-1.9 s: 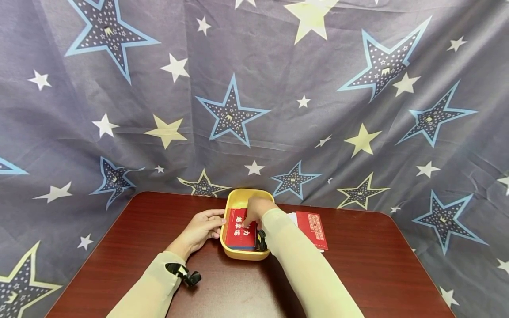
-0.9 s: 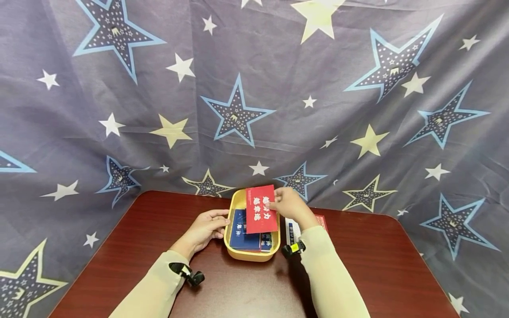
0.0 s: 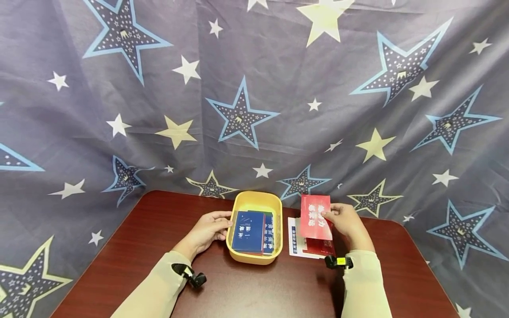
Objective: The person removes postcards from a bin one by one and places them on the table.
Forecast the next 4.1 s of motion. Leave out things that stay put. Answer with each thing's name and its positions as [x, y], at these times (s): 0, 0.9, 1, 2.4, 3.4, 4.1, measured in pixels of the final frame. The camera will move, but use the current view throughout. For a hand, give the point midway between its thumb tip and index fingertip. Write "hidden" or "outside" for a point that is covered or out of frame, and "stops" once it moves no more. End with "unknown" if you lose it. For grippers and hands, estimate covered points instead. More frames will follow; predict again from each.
red postcard with white characters: [316, 217] [322, 234] stops
right hand: [316, 211] [323, 228] [323, 228] [297, 212] [254, 215] [250, 219]

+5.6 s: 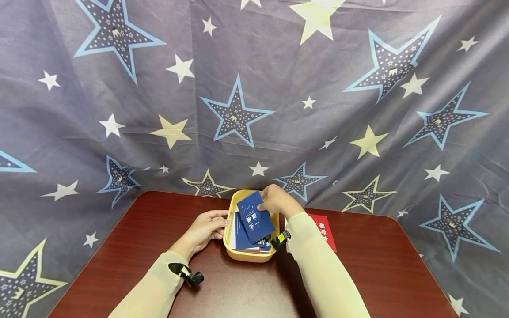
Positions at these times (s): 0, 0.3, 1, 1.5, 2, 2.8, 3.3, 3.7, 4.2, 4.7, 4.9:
blue postcard with small star pattern: [256, 217] [268, 211] [308, 211] [329, 221] [334, 228] [324, 234] stops
right hand: [254, 203] [267, 200] [307, 201] [332, 209] [334, 218] [325, 226] [326, 229] [324, 222] [300, 210] [265, 210] [253, 207]

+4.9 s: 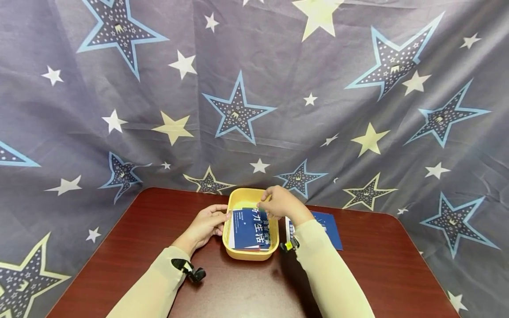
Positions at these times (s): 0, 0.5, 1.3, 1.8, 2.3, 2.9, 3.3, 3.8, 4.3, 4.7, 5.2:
blue postcard with large white characters: [250, 229] [250, 229] [253, 227] [271, 210] [298, 208] [325, 212] [333, 223] [327, 230] stops
right hand: [254, 204] [246, 212] [249, 210] [273, 200] [299, 199] [323, 200] [332, 211] [328, 224] stops

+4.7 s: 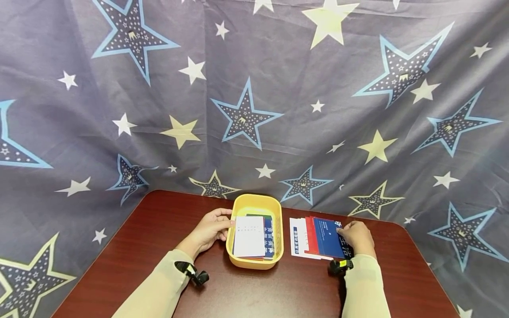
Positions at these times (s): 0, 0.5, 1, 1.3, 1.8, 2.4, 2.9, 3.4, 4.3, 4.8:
white postcard: [250, 236] [250, 236] [250, 236] [250, 236] [250, 236] [250, 238] [259, 229] [286, 219] [336, 226] [341, 235]
right hand: [334, 231] [334, 230] [322, 212] [293, 205] [251, 209] [248, 226] [256, 208] [288, 206] [337, 213] [341, 222]

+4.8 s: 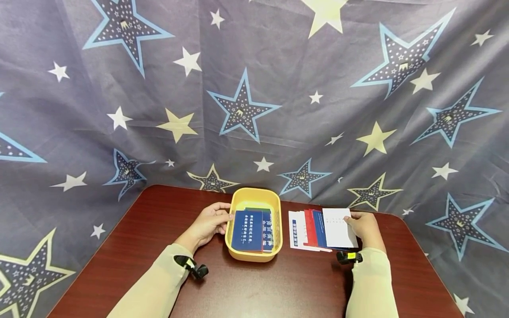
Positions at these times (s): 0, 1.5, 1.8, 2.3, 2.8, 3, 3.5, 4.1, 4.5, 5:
blue postcard with two lines of text: [247, 231] [247, 231] [247, 231] [247, 231] [247, 231] [247, 231] [247, 231] [252, 230] [267, 214] [302, 211]
right hand: [339, 215] [328, 207] [311, 201] [286, 199] [264, 199] [254, 197] [247, 213] [252, 216] [265, 199] [298, 193]

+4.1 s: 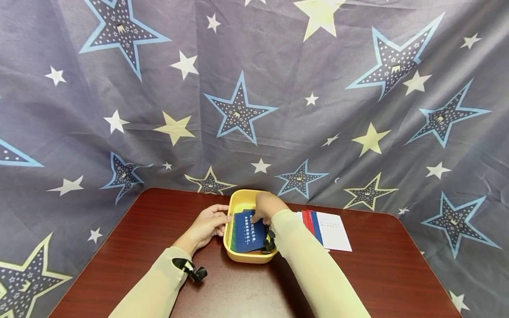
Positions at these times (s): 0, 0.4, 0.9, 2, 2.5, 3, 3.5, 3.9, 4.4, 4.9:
blue postcard with two lines of text: [251, 231] [265, 215] [300, 211] [345, 227] [339, 231] stops
right hand: [249, 218] [262, 200] [295, 194] [342, 213] [337, 219] [335, 221] [334, 219] [315, 205] [278, 202] [250, 198]

